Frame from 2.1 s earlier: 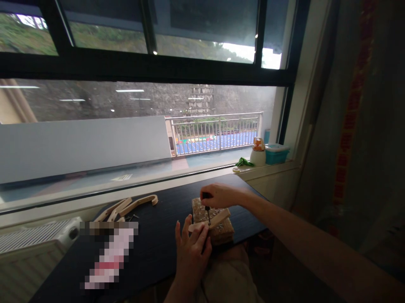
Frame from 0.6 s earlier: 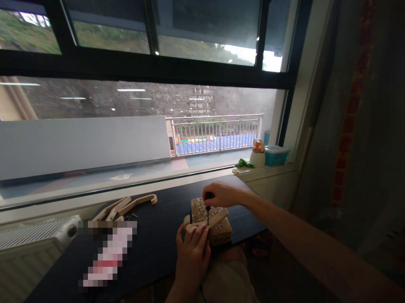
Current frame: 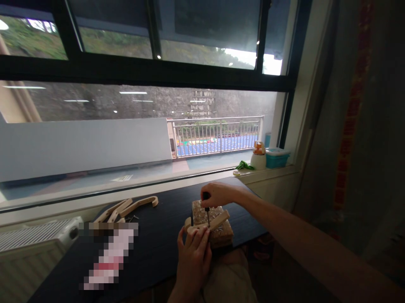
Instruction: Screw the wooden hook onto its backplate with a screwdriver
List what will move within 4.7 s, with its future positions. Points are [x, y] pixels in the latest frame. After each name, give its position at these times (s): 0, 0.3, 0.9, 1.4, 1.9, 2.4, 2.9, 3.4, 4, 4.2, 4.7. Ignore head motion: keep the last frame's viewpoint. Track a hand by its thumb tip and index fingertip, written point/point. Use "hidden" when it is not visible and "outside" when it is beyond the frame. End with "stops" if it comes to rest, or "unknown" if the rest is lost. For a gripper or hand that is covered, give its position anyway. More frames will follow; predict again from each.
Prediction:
right hand: [204, 205]/[204, 203] [209, 206]/[207, 203] [211, 205]/[209, 204] [210, 204]/[209, 204] [210, 206]/[209, 204] [212, 209]/[209, 204] [213, 207]/[210, 204] [213, 206]/[211, 205] [212, 205]/[211, 203] stops

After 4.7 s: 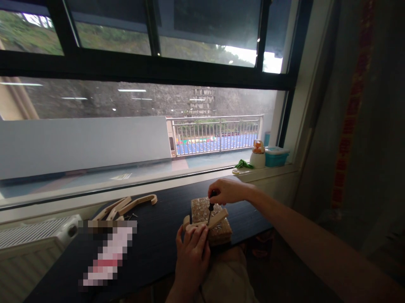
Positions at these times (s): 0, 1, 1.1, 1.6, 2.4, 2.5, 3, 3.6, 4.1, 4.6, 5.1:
black-handled screwdriver: [211, 207] [210, 207] [210, 207] [211, 208] [212, 208] [210, 207] [226, 205] [211, 226] stops
right hand: [212, 201]/[210, 201] [212, 202]/[209, 202] [210, 202]/[208, 202] [212, 203]/[209, 202] [213, 203]/[210, 203] [212, 204]/[210, 203] [224, 207]/[223, 206] [214, 243]/[206, 235] [211, 239]/[204, 234] [218, 240]/[213, 228] [216, 243]/[211, 230]

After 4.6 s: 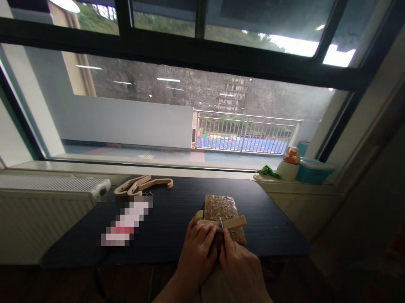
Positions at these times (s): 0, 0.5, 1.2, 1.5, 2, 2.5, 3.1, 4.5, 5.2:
black-handled screwdriver: [222, 229] [221, 226] [235, 212] [233, 214] [231, 213] [223, 208] stops
right hand: [228, 246]/[225, 231] [224, 247]/[221, 232] [235, 205]/[236, 207] [233, 208]/[233, 209] [231, 207]/[230, 208] [221, 203]/[220, 200] [221, 201]/[222, 199] [221, 199]/[222, 199] [224, 201]/[221, 200]

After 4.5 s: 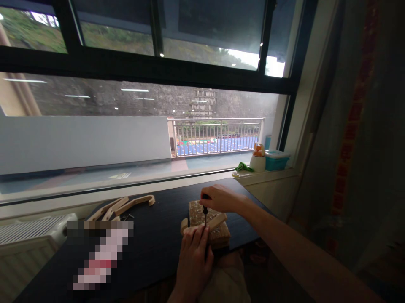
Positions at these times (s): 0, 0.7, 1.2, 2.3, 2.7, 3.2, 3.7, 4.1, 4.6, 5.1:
black-handled screwdriver: [205, 210] [205, 210] [205, 210] [207, 210] [206, 211] [206, 212] [208, 213] [211, 214] [233, 209] [232, 214]
right hand: [201, 203]/[203, 203] [204, 204]/[201, 204] [204, 203]/[201, 203] [207, 205]/[203, 204] [205, 205]/[204, 203] [207, 208]/[202, 205] [207, 209]/[203, 205] [213, 213]/[211, 214] [236, 212]/[232, 223] [230, 218]/[229, 220]

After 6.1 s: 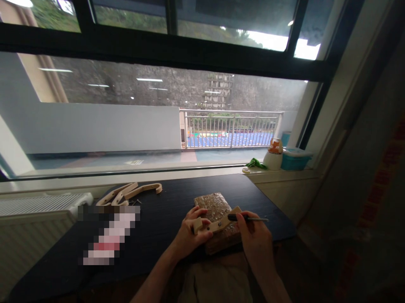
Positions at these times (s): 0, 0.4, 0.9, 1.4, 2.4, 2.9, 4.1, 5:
black-handled screwdriver: [243, 218] [232, 220] [234, 215] [228, 219] [226, 209] [225, 210] [220, 206] [221, 205]
right hand: [235, 217]/[234, 217] [231, 217]/[230, 217] [230, 213]/[229, 213] [229, 213]/[227, 216] [232, 207]/[224, 210] [232, 208]/[225, 212] [223, 203]/[216, 204] [224, 203]/[218, 200]

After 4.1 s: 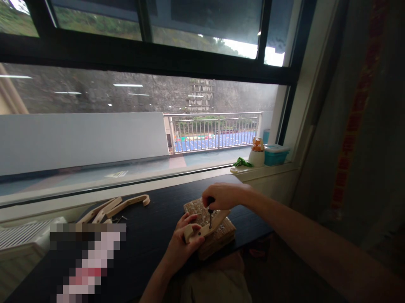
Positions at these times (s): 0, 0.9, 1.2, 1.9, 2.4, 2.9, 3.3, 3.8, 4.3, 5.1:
black-handled screwdriver: [210, 210] [211, 210] [208, 210] [202, 187] [203, 184] stops
curved wooden hook: [208, 229] [207, 229] [204, 226] [201, 203] stops
plastic-wrapped wooden backplate block: [209, 227] [209, 227] [209, 223] [204, 200] [206, 197] stops
left hand: [202, 238]/[201, 230] [201, 238]/[201, 231] [198, 233]/[198, 224] [196, 194]/[198, 198] [192, 189]/[200, 196] [187, 189]/[195, 195] [183, 187]/[191, 196] [182, 186]/[188, 196] [183, 186]/[189, 196] [186, 188]/[190, 195]
right hand: [212, 207]/[206, 209] [213, 207]/[207, 204] [209, 205]/[207, 205] [199, 182]/[195, 178] [201, 178]/[197, 180] [200, 182]/[195, 182] [202, 181]/[198, 181] [202, 181]/[202, 181] [202, 181]/[201, 182] [204, 179]/[200, 179]

